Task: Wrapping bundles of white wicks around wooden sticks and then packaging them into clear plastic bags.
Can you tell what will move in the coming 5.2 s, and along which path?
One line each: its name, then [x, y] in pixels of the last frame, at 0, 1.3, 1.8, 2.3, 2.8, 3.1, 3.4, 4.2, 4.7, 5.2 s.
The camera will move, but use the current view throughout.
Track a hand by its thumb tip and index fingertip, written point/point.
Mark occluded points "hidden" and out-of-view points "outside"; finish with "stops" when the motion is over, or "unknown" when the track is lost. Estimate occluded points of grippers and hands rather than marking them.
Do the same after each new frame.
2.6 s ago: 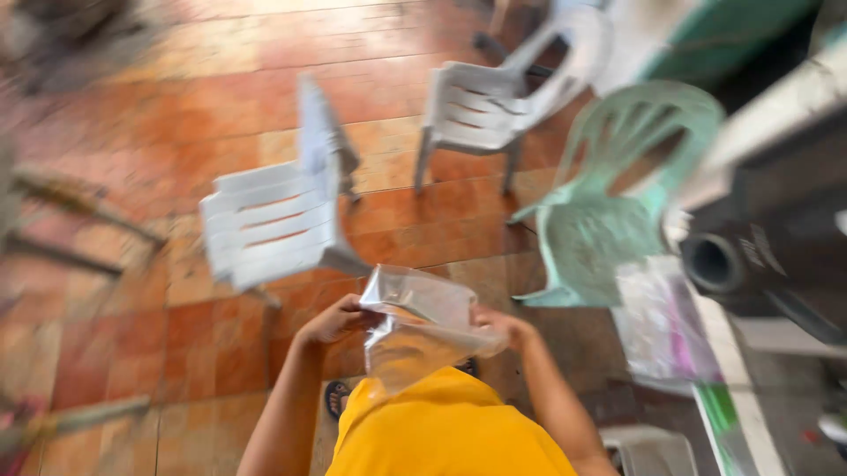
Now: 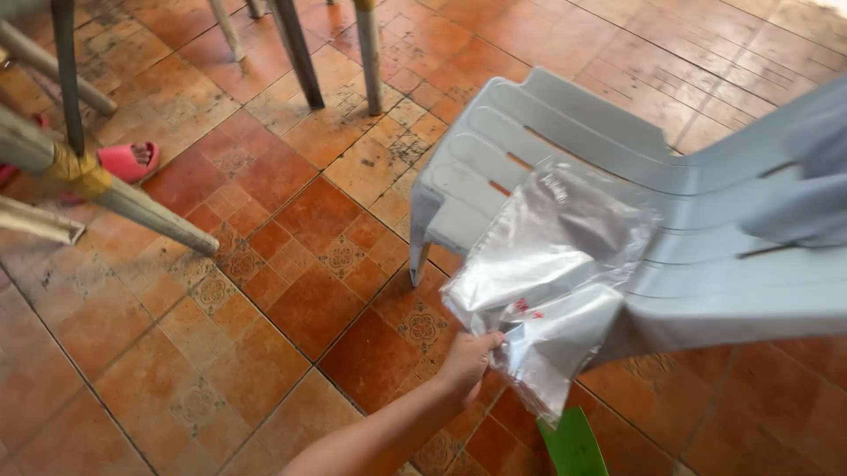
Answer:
stack of clear plastic bags: [549, 278] hidden hidden hidden hidden outside outside outside outside outside

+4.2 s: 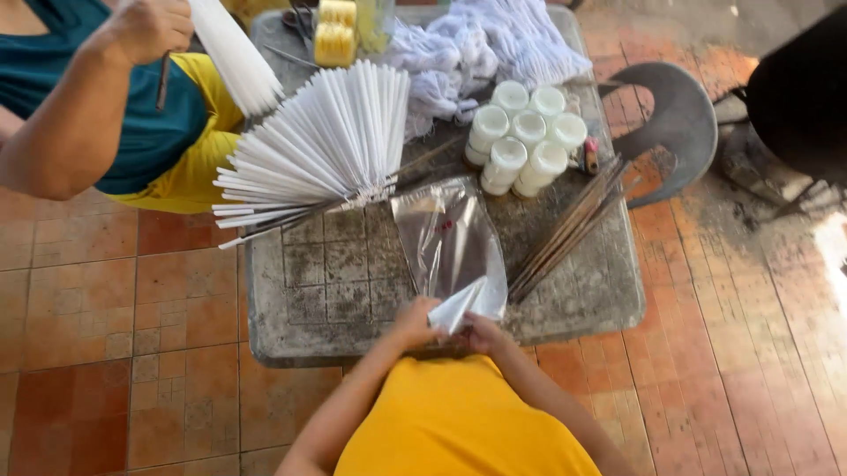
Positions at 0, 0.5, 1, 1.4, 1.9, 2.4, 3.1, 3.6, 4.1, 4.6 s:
stack of clear plastic bags: [450, 249] [465, 266] [529, 234] [671, 313] [620, 334] [598, 286] [581, 264] [588, 262] stops
bundle of wooden sticks: [566, 231] [566, 231] [566, 231] [566, 231] [585, 221] [578, 206] [572, 205] [559, 204] stops
left hand: [447, 332]/[443, 305] [439, 309]/[431, 324] [556, 297]/[556, 268] [623, 315]/[633, 303] [567, 287]/[558, 247] [535, 256]/[530, 232] [519, 240]/[522, 217] [499, 295]/[501, 292] [551, 298]/[547, 288] [538, 295]/[533, 296]
right hand: [463, 313]/[459, 322] [491, 338]/[479, 341] [601, 274]/[539, 293] [610, 304]/[581, 300] [623, 346]/[623, 343] [620, 311]/[621, 316] [596, 281]/[605, 290] [531, 311]/[536, 301] [549, 295]/[553, 293] [539, 318]/[546, 280]

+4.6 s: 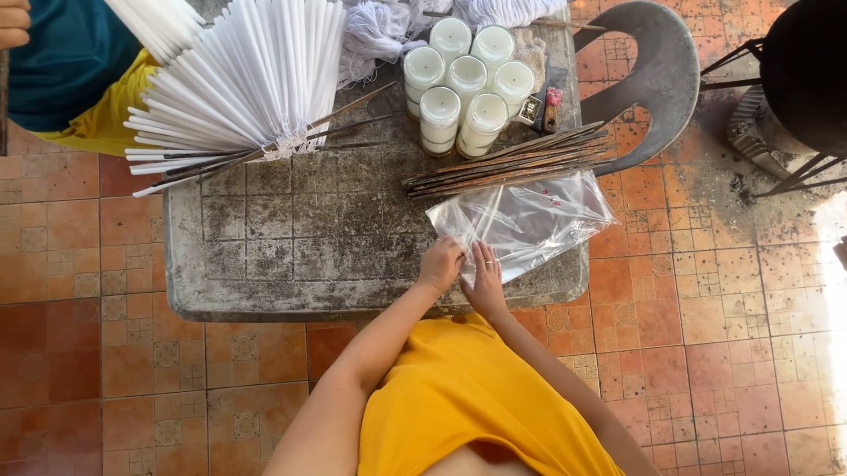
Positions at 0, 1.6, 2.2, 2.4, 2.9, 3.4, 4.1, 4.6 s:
single clear plastic bag: [479, 241] [319, 286] [340, 270] [348, 275] [346, 256] [339, 261] [315, 238] [313, 243]
left hand: [464, 258]/[459, 259] [367, 289]/[351, 298] [306, 264]/[324, 237] [316, 267]/[330, 264] [339, 270]/[339, 263] [322, 254]/[299, 250] [295, 255]/[298, 254] [390, 239]/[377, 199]
right hand: [461, 282]/[471, 244] [349, 237]/[349, 256] [354, 212]/[355, 240] [353, 211]/[358, 238] [365, 212]/[372, 216] [374, 247]/[381, 244] [359, 272]/[344, 224] [244, 362]/[214, 322]

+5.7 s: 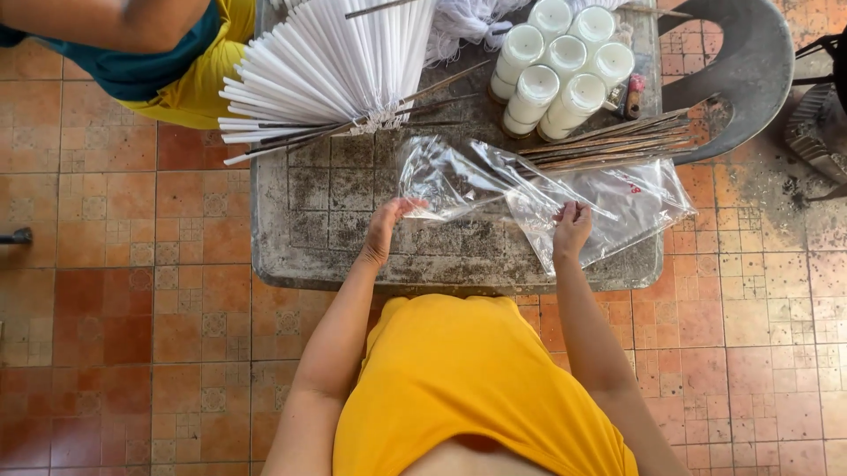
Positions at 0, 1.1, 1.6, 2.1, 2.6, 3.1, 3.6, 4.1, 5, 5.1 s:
single clear plastic bag: [483, 182] [469, 204] [467, 206] [478, 191] [503, 206] [524, 193] [476, 200] [470, 211] [482, 201] [485, 200]
left hand: [403, 200]/[418, 202] [411, 236]/[420, 227] [413, 226]/[411, 222] [436, 228]/[436, 219] [477, 249]/[482, 233] [479, 247]/[468, 219] [435, 220]/[444, 195] [436, 220]/[451, 198] [427, 201]/[436, 193] [430, 199]/[439, 192]
right hand: [572, 204]/[567, 206] [547, 219]/[547, 215] [557, 203]/[550, 210] [494, 206]/[512, 183] [485, 185]/[473, 168] [468, 196]/[458, 194] [486, 210]/[508, 178] [522, 192]/[541, 191] [520, 196]/[559, 187] [501, 208]/[541, 183]

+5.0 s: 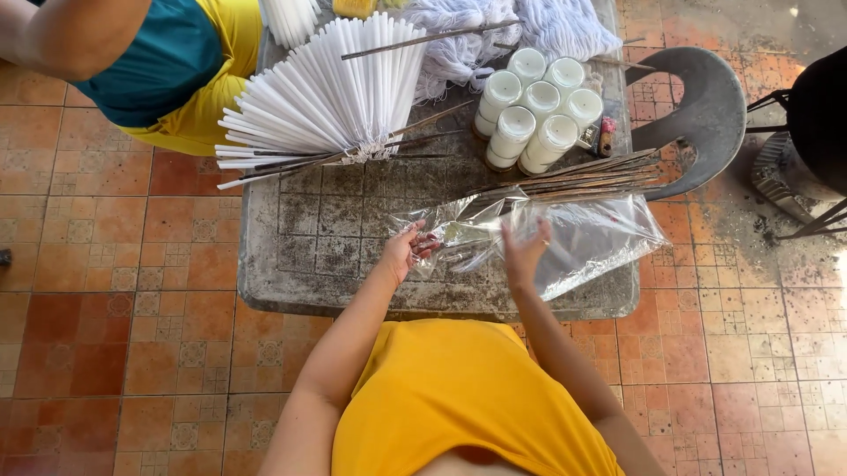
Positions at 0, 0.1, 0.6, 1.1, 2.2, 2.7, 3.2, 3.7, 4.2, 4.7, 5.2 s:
single clear plastic bag: [466, 230] [469, 230] [483, 246] [474, 232] [452, 234] [442, 244] [446, 242] [454, 242] [452, 234] [467, 236] [457, 257]
left hand: [413, 230]/[422, 222] [416, 228]/[425, 221] [409, 229]/[414, 223] [417, 257]/[425, 238] [408, 253]/[413, 236] [429, 253]/[434, 243] [428, 257]/[434, 242] [429, 256]/[433, 243] [408, 255]/[412, 242] [442, 256]/[446, 259] [432, 253]/[439, 250]
right hand: [501, 226]/[538, 218] [483, 237]/[521, 214] [551, 251]/[564, 240] [547, 261]/[569, 252] [477, 271]/[497, 244] [457, 272]/[469, 241] [475, 283]/[475, 246] [481, 282]/[486, 246] [479, 270]/[488, 241] [441, 234]/[461, 200] [468, 233]/[453, 234]

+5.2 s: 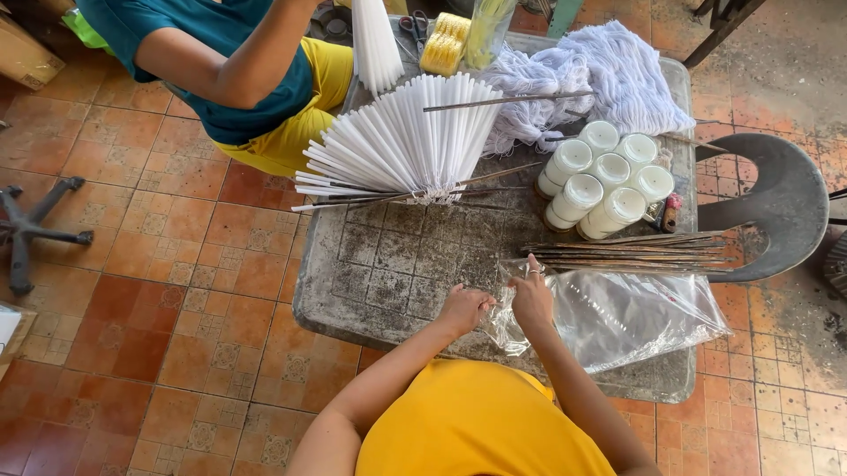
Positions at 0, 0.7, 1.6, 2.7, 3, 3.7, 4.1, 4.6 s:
single clear plastic bag: [510, 312] [432, 326] [449, 302] [571, 314] [550, 299] [501, 319] [497, 317] [460, 295]
tied bundle of thin white candles: [376, 44] [376, 44] [376, 44] [376, 44] [376, 44] [376, 44] [376, 44] [433, 262]
left hand: [485, 304]/[491, 302] [409, 289]/[401, 301] [444, 289]/[450, 281] [504, 307]/[516, 298] [504, 306]/[513, 294] [487, 305]/[490, 299] [457, 302]/[465, 296] [354, 241]/[357, 253]
right hand: [524, 291]/[508, 289] [604, 253]/[605, 229] [507, 338]/[517, 314] [638, 299]/[636, 303] [592, 286]/[616, 281] [477, 288]/[481, 287] [508, 290]/[513, 284] [471, 263]/[479, 252]

